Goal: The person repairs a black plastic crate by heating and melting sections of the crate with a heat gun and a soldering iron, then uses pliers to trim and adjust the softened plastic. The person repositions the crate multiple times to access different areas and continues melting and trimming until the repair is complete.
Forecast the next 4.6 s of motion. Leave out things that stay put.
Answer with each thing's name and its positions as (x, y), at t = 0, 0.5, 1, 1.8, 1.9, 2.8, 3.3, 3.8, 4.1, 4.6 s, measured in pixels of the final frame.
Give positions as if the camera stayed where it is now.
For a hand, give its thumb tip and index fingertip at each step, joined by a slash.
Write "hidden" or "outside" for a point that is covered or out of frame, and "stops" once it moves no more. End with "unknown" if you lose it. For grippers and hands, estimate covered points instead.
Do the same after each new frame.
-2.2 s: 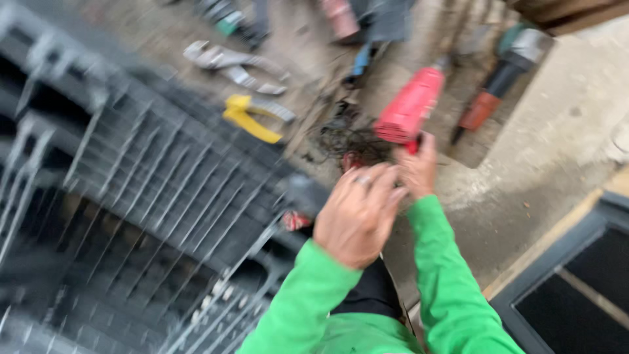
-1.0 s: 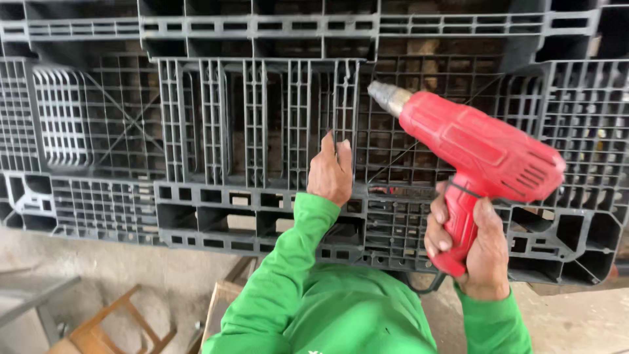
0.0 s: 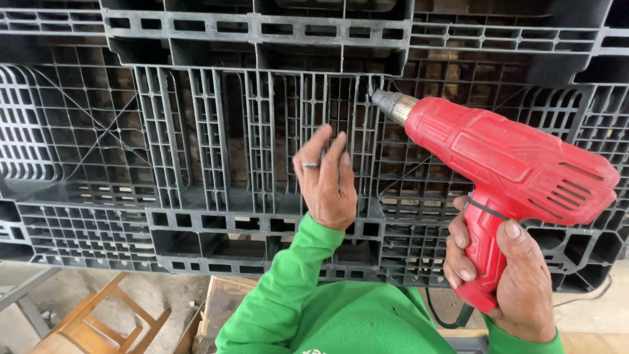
red heat gun: (503, 159) (510, 157) (515, 145) (336, 114) (337, 104) (310, 75) (325, 86) (353, 107) (334, 114) (290, 131)
left hand: (346, 152)/(341, 130) (344, 109)/(339, 82) (342, 109)/(339, 81) (344, 125)/(337, 96) (344, 131)/(340, 102) (344, 147)/(353, 106) (333, 145)/(348, 100) (344, 139)/(368, 114) (364, 141)/(372, 117) (323, 148)/(333, 127)
right hand: (515, 223)/(461, 203) (513, 225)/(476, 197) (513, 222)/(483, 196) (318, 229)/(369, 137) (312, 221)/(369, 127) (302, 188)/(347, 102) (311, 196)/(364, 108) (334, 206)/(376, 124) (327, 207)/(360, 132) (289, 217)/(320, 139)

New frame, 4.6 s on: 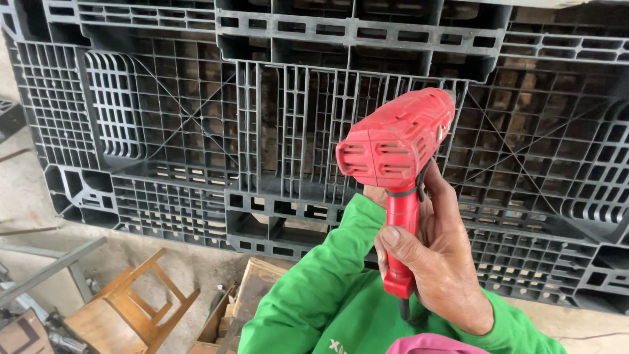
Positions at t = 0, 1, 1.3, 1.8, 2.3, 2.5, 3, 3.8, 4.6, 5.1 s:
red heat gun: (398, 143) (418, 132) (421, 130) (417, 131) (425, 130) (425, 130) (429, 131) (427, 130) (422, 133) (423, 136)
left hand: (398, 161)/(410, 142) (418, 166)/(418, 130) (421, 161)/(424, 125) (422, 159)/(422, 124) (428, 162)/(427, 125) (432, 164)/(431, 125) (424, 164)/(430, 128) (433, 160)/(432, 125) (384, 161)/(416, 146) (407, 187)/(432, 156)
right hand: (390, 230)/(422, 155) (407, 231)/(438, 156) (411, 231)/(443, 154) (406, 229)/(435, 153) (413, 230)/(445, 152) (413, 229)/(444, 153) (417, 231)/(449, 153) (415, 229)/(445, 154) stops

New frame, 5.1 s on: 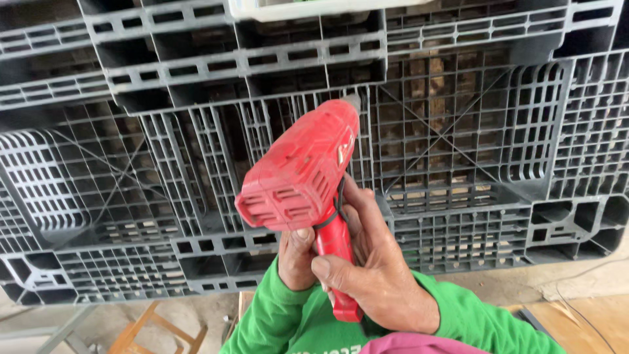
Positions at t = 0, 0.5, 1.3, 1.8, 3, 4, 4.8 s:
red heat gun: (305, 169) (305, 168) (374, 162) (467, 148) (460, 147) (450, 155) (457, 145)
left hand: (297, 226)/(335, 176) (309, 226)/(312, 172) (363, 221)/(367, 183) (357, 179)/(334, 149) (358, 173)/(336, 144) (358, 174)/(336, 146) (346, 176)/(339, 152)
right hand: (317, 267)/(339, 175) (317, 268)/(344, 173) (369, 267)/(371, 190) (488, 243)/(452, 193) (474, 237)/(443, 199) (458, 234)/(432, 198) (448, 230)/(437, 193)

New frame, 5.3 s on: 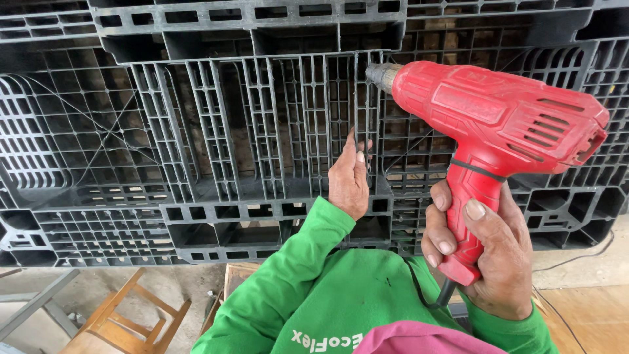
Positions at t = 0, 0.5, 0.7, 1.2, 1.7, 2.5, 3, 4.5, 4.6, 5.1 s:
red heat gun: (489, 116) (503, 119) (499, 123) (489, 124) (469, 149) (356, 146) (354, 145) (508, 124) (509, 123) (515, 121)
left hand: (359, 152)/(353, 127) (363, 155)/(356, 129) (362, 155)/(355, 129) (361, 155)/(356, 129) (365, 169)/(363, 141) (362, 179)/(365, 160) (365, 181)/(367, 163) (363, 163)/(364, 147) stops
right hand: (477, 205)/(460, 171) (493, 215)/(473, 178) (483, 223)/(469, 182) (468, 225)/(462, 176) (423, 245)/(433, 200) (356, 240)/(387, 164) (352, 241)/(381, 164) (511, 219)/(478, 170) (513, 219)/(480, 170) (518, 216)/(491, 166)

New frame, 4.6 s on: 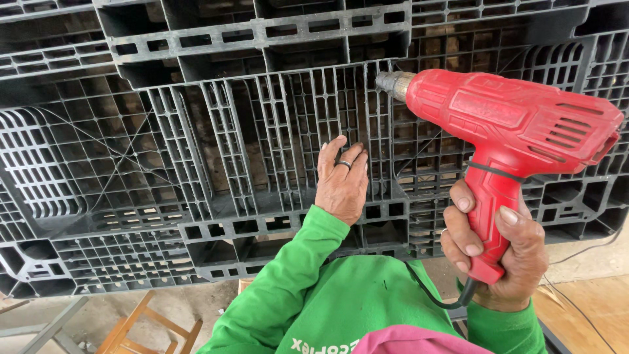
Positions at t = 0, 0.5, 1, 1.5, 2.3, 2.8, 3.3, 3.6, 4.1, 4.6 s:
red heat gun: (506, 121) (513, 121) (529, 116) (526, 113) (449, 139) (358, 153) (372, 149) (364, 150) (486, 141) (500, 146)
left hand: (364, 168)/(365, 152) (367, 168)/(366, 154) (366, 168)/(366, 154) (369, 169)/(367, 153) (366, 172)/(366, 157) (352, 228)/(372, 174) (325, 187)/(356, 164) (330, 174)/(356, 159) (361, 178)/(362, 163) (359, 177)/(362, 163)
right hand: (517, 213)/(481, 167) (522, 210)/(491, 163) (543, 209)/(505, 161) (543, 212)/(504, 159) (430, 233)/(430, 176) (347, 246)/(373, 175) (357, 244)/(378, 166) (356, 248)/(376, 170) (482, 233)/(459, 171) (505, 234)/(473, 172)

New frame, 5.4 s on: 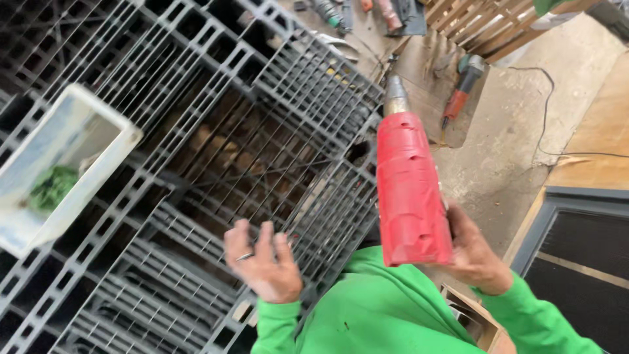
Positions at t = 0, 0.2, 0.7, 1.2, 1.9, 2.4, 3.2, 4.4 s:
red heat gun: (411, 187) (416, 170) (408, 84) (427, 47) (423, 30) (409, 61) (409, 61) hidden
yellow-handled long-nose pliers: (340, 65) (340, 65) (340, 65) (340, 65) (340, 65) (300, 76) (333, 216) (290, 214)
left hand: (280, 237)/(268, 225) (362, 209)/(355, 191) (386, 153)/(378, 147) (396, 138)/(392, 134) (391, 129)/(392, 113) (371, 150)/(364, 132) (290, 232)/(292, 211) (265, 195)/(295, 190)
right hand: (424, 261)/(428, 197) (414, 230)/(433, 176) (412, 110)/(422, 88) (418, 77)/(431, 53) (417, 57)/(425, 39) (310, 84)/(307, 72) (353, 223)/(333, 216) (326, 235)/(295, 226)

